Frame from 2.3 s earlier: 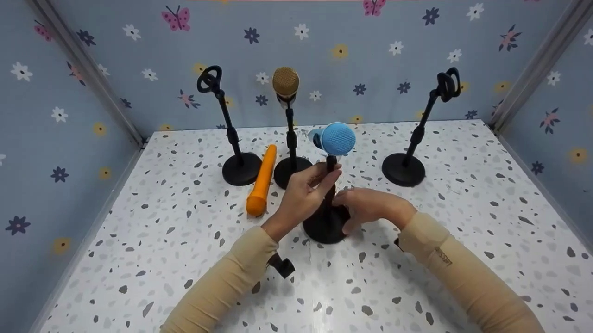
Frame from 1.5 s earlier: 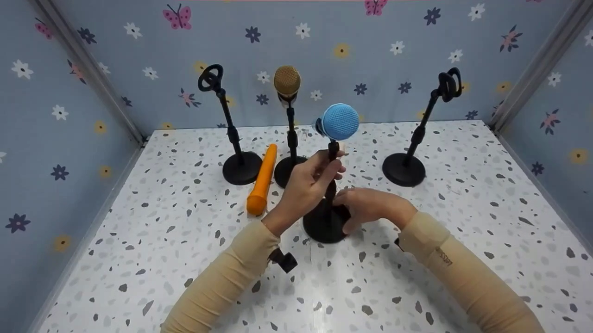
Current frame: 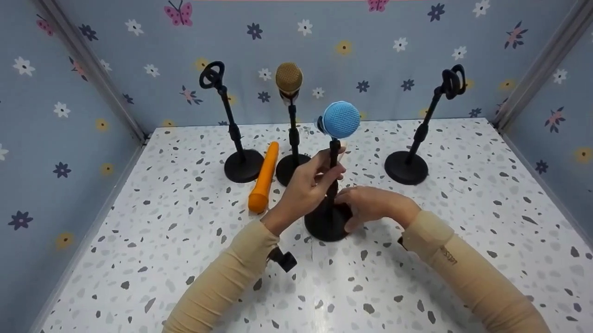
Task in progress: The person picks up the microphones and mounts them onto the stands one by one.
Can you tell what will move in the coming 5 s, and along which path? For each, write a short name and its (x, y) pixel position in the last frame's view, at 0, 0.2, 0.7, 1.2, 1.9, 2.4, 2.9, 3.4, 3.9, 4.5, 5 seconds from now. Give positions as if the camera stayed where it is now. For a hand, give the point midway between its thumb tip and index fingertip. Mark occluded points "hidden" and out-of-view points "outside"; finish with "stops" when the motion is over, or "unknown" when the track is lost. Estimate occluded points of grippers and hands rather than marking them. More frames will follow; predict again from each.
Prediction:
right hand: (335, 215) (334, 215) (327, 197) (324, 186) (321, 184) (320, 183) (322, 185) (321, 185) (319, 184) stops

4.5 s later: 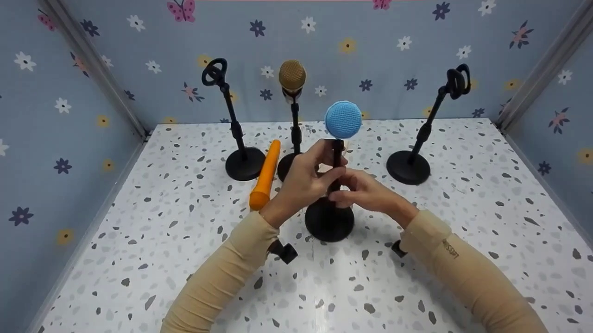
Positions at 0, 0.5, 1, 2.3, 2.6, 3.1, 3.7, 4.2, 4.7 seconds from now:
black stand with blue microphone: (336, 170) (334, 171) (334, 170) (334, 169) (334, 169) (339, 168) (359, 158) (370, 146) (371, 135)
left hand: (338, 158) (336, 158) (336, 157) (310, 219) (310, 218) (314, 215) (325, 212) (336, 199) (344, 190)
right hand: (320, 185) (318, 184) (318, 182) (330, 217) (329, 217) (335, 217) (350, 211) (359, 200) (360, 191)

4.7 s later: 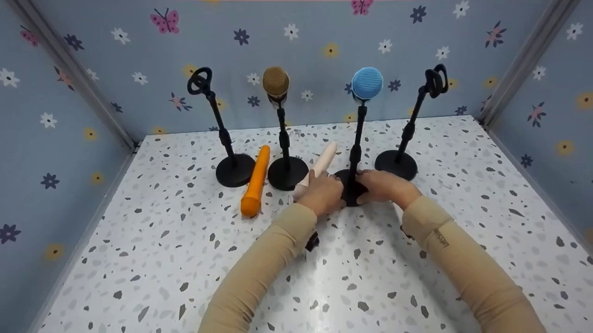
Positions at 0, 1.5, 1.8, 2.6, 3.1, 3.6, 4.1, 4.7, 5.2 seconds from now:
black stand with blue microphone: (358, 136) (356, 114) stops
pale pink microphone: (318, 169) (318, 169) (318, 169) (318, 169) (318, 169) (318, 169) (318, 169) (318, 169) (306, 177)
left hand: (335, 191) (330, 168) (330, 167) (330, 165) (315, 160) (287, 171) (280, 178) stops
right hand: (350, 191) (347, 167) (347, 166) (346, 163) (347, 168) (330, 169) (311, 176) stops

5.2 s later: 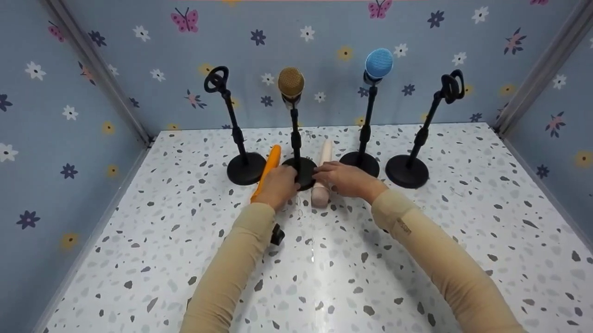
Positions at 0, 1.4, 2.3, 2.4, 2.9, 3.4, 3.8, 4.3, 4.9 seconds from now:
pale pink microphone: (323, 175) (325, 180) (327, 184) (327, 184) (329, 183) (328, 175) (340, 175) (359, 172) (392, 181)
right hand: (316, 178) (317, 182) (317, 187) (317, 187) (310, 182) (311, 167) (317, 165) (335, 164) (365, 170)

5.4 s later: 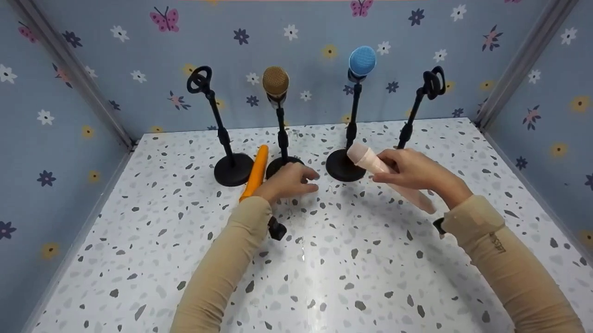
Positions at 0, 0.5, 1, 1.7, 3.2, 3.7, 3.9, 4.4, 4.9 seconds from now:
pale pink microphone: (389, 177) (411, 178) (427, 184) (441, 191) (438, 192) (421, 191) (408, 190) (387, 187) (370, 178)
black microphone stand with clip: (407, 130) (407, 130) (407, 130) (407, 132) (409, 148) (390, 153) (376, 154) (340, 158) (321, 160)
left hand: (311, 178) (342, 171) (382, 159) (392, 149) (396, 167) (378, 177) (365, 180) (333, 182) (316, 178)
right hand: (368, 169) (390, 170) (404, 173) (418, 179) (416, 181) (399, 184) (388, 184) (369, 186) (356, 176)

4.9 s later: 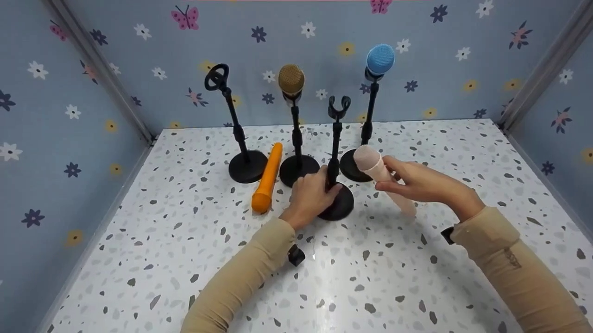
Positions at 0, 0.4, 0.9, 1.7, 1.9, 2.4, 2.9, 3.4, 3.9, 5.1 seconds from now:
pale pink microphone: (385, 179) (388, 183) (391, 171) (388, 173) (387, 169) (384, 162) (382, 160) (382, 154) (385, 136) (396, 56)
left hand: (329, 178) (332, 171) (332, 164) (331, 162) (332, 156) (332, 140) (334, 136) (335, 126) (337, 131) (343, 122)
right hand: (370, 177) (370, 181) (371, 162) (374, 177) (373, 173) (370, 168) (368, 166) (366, 159) (369, 141) (359, 60)

